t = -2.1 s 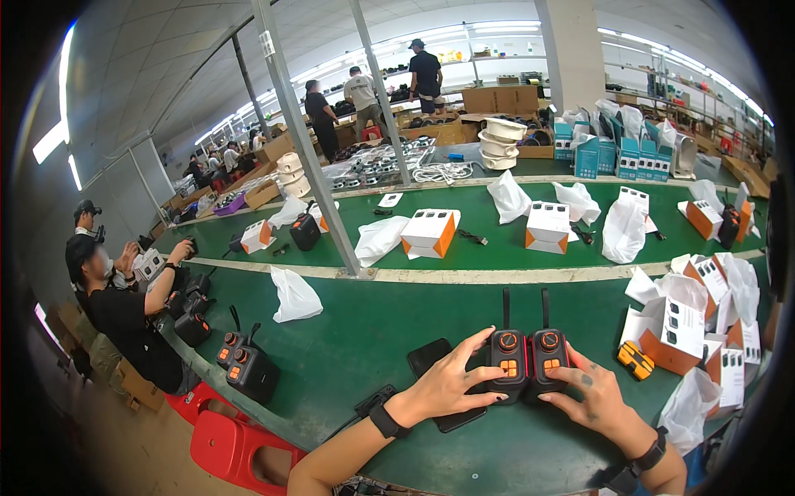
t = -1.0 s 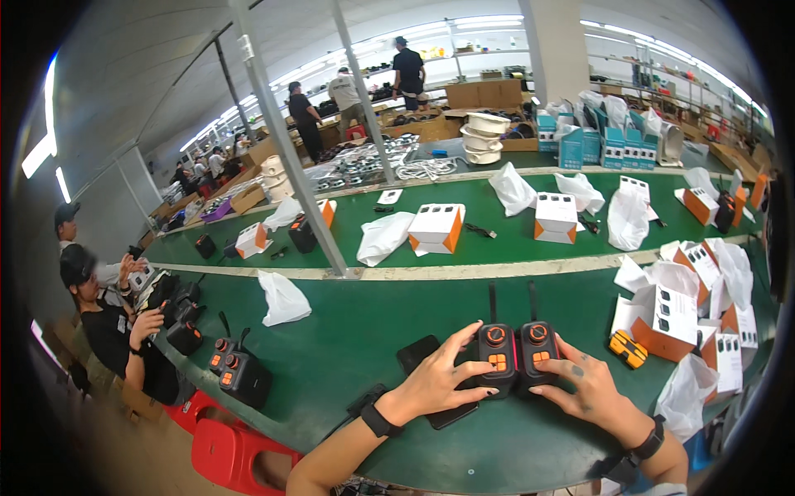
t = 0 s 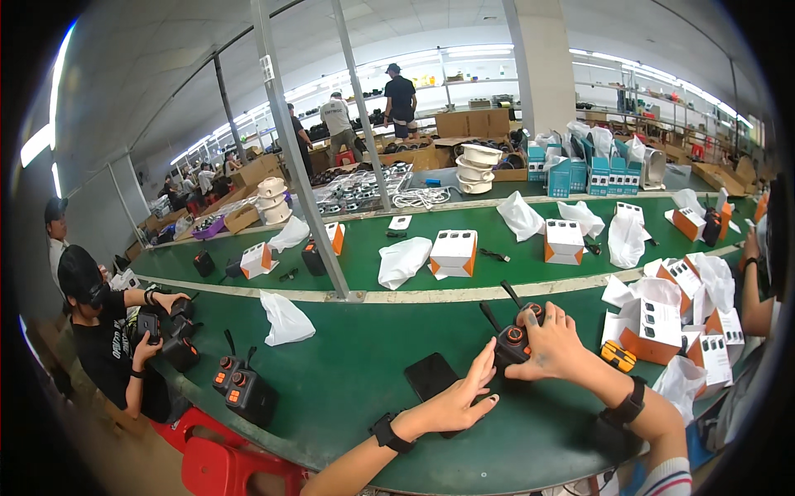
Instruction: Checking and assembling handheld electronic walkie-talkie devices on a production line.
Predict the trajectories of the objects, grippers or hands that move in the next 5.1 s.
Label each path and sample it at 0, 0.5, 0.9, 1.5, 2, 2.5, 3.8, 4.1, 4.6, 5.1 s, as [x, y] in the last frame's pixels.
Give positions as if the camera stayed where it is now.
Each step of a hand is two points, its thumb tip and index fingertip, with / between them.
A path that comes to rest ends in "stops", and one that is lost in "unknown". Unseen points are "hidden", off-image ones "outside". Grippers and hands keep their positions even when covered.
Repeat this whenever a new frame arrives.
black walkie-talkie device with orange buttons: [511, 347] [505, 294] [513, 271] [508, 256] [697, 228] stops
black walkie-talkie device with orange buttons: [532, 322] [527, 275] [542, 253] [532, 243] [703, 224] stops
black walkie-talkie device with orange buttons: [314, 258] [314, 258] [314, 258] [314, 258] [314, 258] [338, 255] [431, 321] [550, 321] [679, 304] [701, 287]
left hand: [494, 399]/[490, 339] [484, 387]/[481, 340] [481, 391]/[485, 348] [449, 360]/[447, 325] [329, 307]/[326, 297] [339, 331]/[338, 322] unknown
right hand: [505, 373]/[525, 320] [503, 304]/[525, 264] [505, 273]/[531, 238] [507, 252]/[530, 225] [402, 267]/[399, 255] [343, 274]/[341, 249] [470, 289]/[470, 279] [552, 311]/[554, 295] [604, 311]/[598, 294] [616, 318]/[620, 279]

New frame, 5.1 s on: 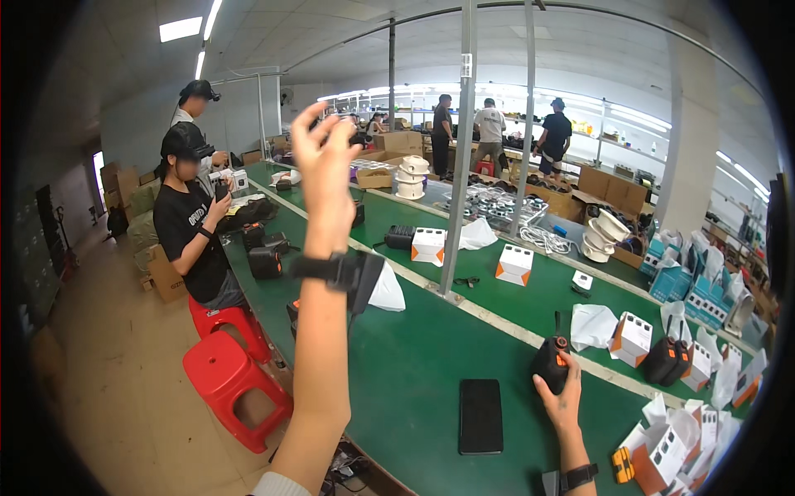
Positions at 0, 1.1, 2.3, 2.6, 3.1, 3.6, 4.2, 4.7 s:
black walkie-talkie device with orange buttons: [551, 366] [546, 337] [559, 404] [557, 399] [566, 386] [547, 389] [536, 396] [527, 398]
black walkie-talkie device with orange buttons: [400, 237] [404, 242] [522, 404] [517, 407] [507, 429] [503, 402] [503, 410] [500, 410]
left hand: [346, 117]/[323, 104] [388, 234]/[387, 235] [523, 393]/[530, 391] [503, 422]/[527, 394] [499, 440]/[522, 398] [491, 392]/[501, 351] [499, 406]/[515, 371] [494, 405]/[512, 371]
right hand: [539, 380]/[564, 355] [533, 394]/[565, 369] [534, 426]/[567, 407] [524, 436]/[557, 415] [542, 428]/[571, 410] [520, 433]/[546, 416] [517, 439]/[536, 417] [513, 440]/[532, 419]

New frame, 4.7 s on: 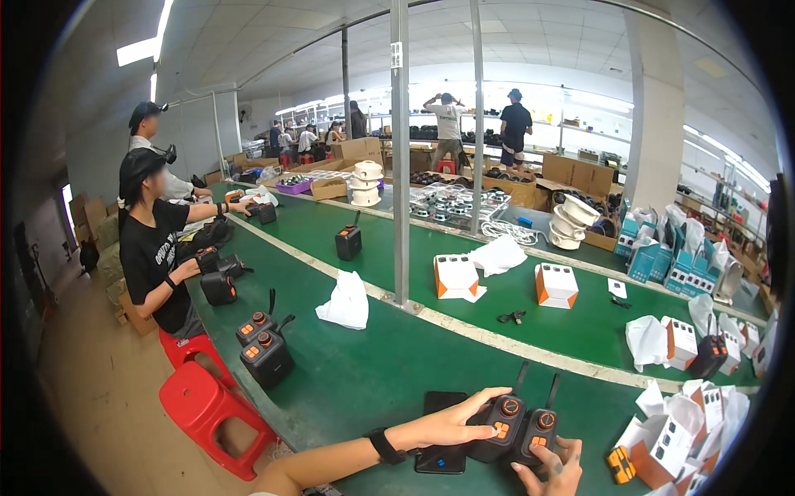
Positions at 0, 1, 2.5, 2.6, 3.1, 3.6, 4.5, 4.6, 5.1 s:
black walkie-talkie device with orange buttons: [537, 438] [527, 433] [498, 419] [497, 418] [494, 413] [489, 411] [479, 410] stops
black walkie-talkie device with orange buttons: [498, 427] [489, 423] [462, 407] [462, 407] [459, 404] [454, 402] [445, 399] [445, 398] [440, 394]
left hand: [492, 432]/[508, 390] [485, 428]/[497, 388] [458, 411]/[472, 375] [456, 411]/[472, 373] [452, 408]/[469, 369] [448, 404]/[465, 368] [443, 397]/[458, 367] [445, 398]/[458, 366] [445, 395]/[451, 366]
right hand: [520, 466]/[539, 442] [508, 461]/[526, 439] [481, 446]/[497, 424] [480, 445]/[496, 423] [477, 440]/[492, 419] [471, 438]/[487, 417] [461, 436]/[481, 411] [459, 435]/[481, 410] [453, 433]/[481, 411]

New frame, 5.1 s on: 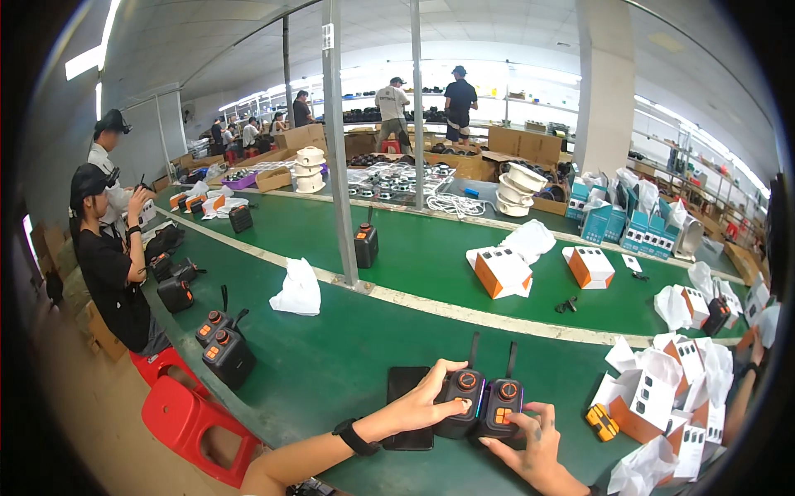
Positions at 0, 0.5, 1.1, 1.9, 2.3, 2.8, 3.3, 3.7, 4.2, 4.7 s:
left hand: [469, 405]/[464, 368] [459, 409]/[462, 364] [449, 407]/[457, 362] stops
right hand: [483, 442]/[513, 414] [479, 439]/[503, 414] [478, 432]/[494, 409] stops

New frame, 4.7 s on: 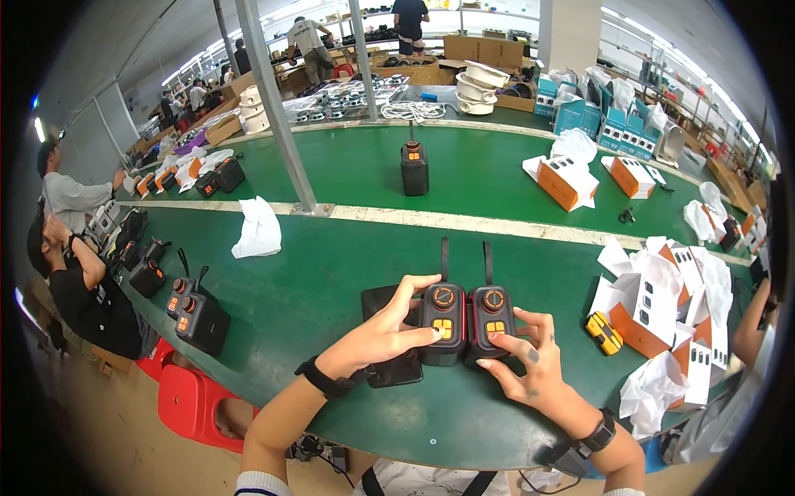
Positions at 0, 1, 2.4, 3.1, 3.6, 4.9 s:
black walkie-talkie device with orange buttons: [491, 324] [491, 321] [511, 300] stops
black walkie-talkie device with orange buttons: [442, 324] [441, 323] [444, 327] [463, 359] [375, 276] [200, 173]
left hand: [438, 335]/[439, 279] [437, 333]/[438, 277] [443, 339]/[443, 288] [464, 385]/[469, 313] [350, 341]/[314, 219] [194, 247]/[128, 178]
right hand: [480, 364]/[492, 336] [475, 360]/[501, 316] [496, 337]/[525, 293] stops

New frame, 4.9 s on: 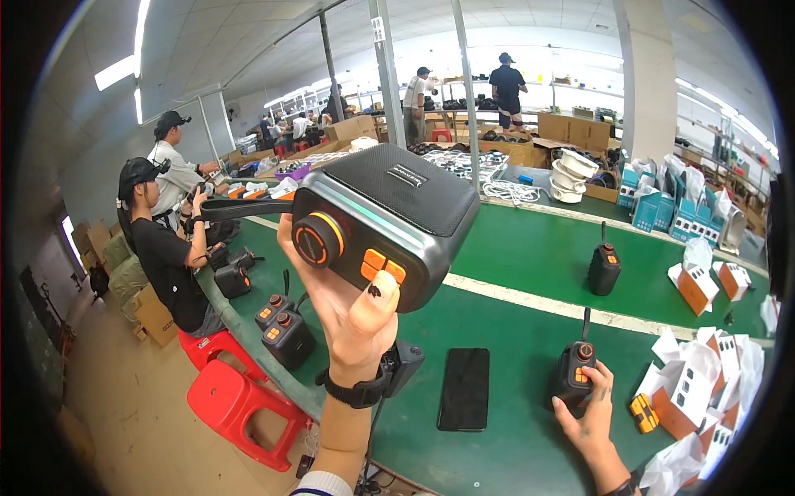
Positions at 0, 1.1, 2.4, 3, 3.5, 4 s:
black walkie-talkie device with orange buttons: [383, 226] [354, 273] [345, 310] [328, 296] stops
black walkie-talkie device with orange buttons: [380, 227] [380, 227] [380, 227] [380, 227] [453, 239] [463, 237]
left hand: [380, 281]/[299, 203] [342, 277]/[328, 249] [345, 302]/[322, 294] [349, 316]/[359, 295] [462, 227]/[452, 196] [459, 249]/[449, 226]

